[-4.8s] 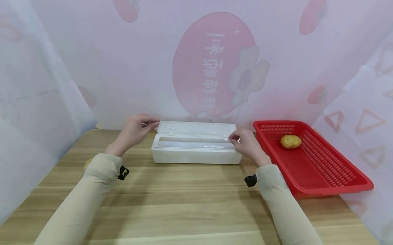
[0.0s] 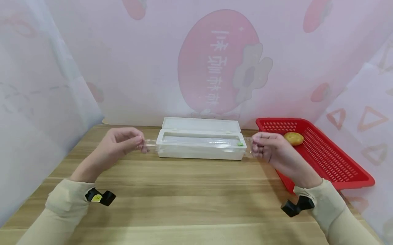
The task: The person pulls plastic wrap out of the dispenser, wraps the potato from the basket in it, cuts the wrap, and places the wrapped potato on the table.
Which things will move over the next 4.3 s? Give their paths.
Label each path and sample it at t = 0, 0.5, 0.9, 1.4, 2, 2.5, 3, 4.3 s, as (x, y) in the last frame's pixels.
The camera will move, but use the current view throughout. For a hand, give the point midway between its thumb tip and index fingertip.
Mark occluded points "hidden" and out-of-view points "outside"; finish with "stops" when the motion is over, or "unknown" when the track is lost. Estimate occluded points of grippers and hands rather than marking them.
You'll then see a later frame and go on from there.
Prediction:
clear plastic wrap sheet: (198, 145) (197, 175) (195, 176) (195, 174) (194, 179) (194, 181) stops
left hand: (137, 143) (139, 175) (142, 184) (142, 189) (139, 199) (141, 194) (141, 201) (140, 200)
right hand: (246, 142) (236, 175) (231, 184) (229, 188) (229, 209) (228, 206) (228, 206) (256, 137)

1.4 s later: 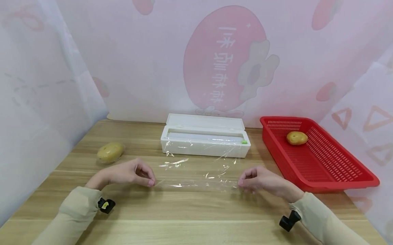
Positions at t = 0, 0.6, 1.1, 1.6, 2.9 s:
clear plastic wrap sheet: (199, 170) (198, 175) (197, 178) stops
left hand: (147, 184) (144, 193) (146, 189) (145, 195) (145, 195)
right hand: (232, 184) (232, 206) (231, 203) (231, 203) (260, 135)

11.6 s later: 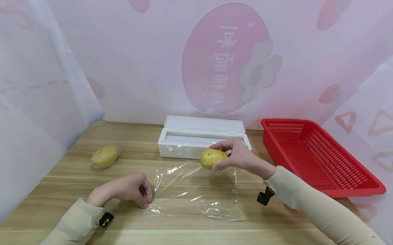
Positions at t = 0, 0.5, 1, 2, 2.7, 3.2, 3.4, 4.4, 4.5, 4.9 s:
yellow potato: (214, 159) (202, 175) (197, 186) (194, 194) stops
right hand: (204, 158) (192, 174) (186, 184) (183, 192) (183, 192) (184, 190) (183, 190) (208, 178) (208, 178) (206, 185)

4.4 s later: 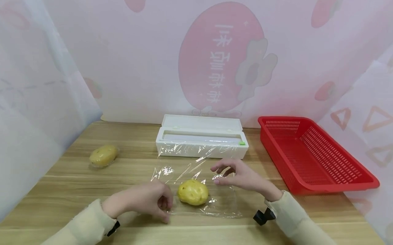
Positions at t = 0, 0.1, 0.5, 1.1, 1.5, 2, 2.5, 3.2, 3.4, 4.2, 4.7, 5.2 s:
clear plastic wrap sheet: (195, 182) (195, 183) (195, 181) (195, 178) (196, 176) (196, 175) (196, 173) (196, 169) (196, 168) (196, 165) stops
yellow potato: (193, 193) (193, 193) (193, 193) (193, 192) (192, 192) (192, 191) (192, 189) (194, 186) (195, 184) (194, 179) (193, 177) (194, 173)
left hand: (162, 214) (162, 214) (163, 208) (166, 201) (165, 198) (165, 197) (179, 191) (186, 184) (187, 180) (186, 174) (183, 168) (185, 170)
right hand: (205, 176) (206, 176) (203, 182) (189, 195) (185, 195) (185, 190) (187, 188) (190, 184) (191, 181) (195, 184) (192, 177) (192, 173)

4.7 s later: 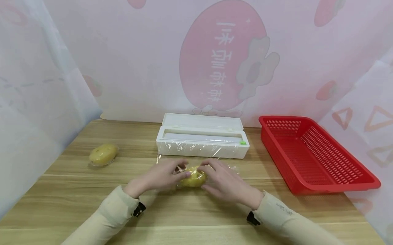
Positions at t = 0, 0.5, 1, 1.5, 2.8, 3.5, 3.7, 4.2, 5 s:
yellow potato: (193, 177) (195, 173) (196, 172) (196, 169) (196, 167) stops
right hand: (193, 177) (192, 173) (194, 171) (193, 169) (190, 167) (192, 168) (193, 168) (193, 167) (194, 165)

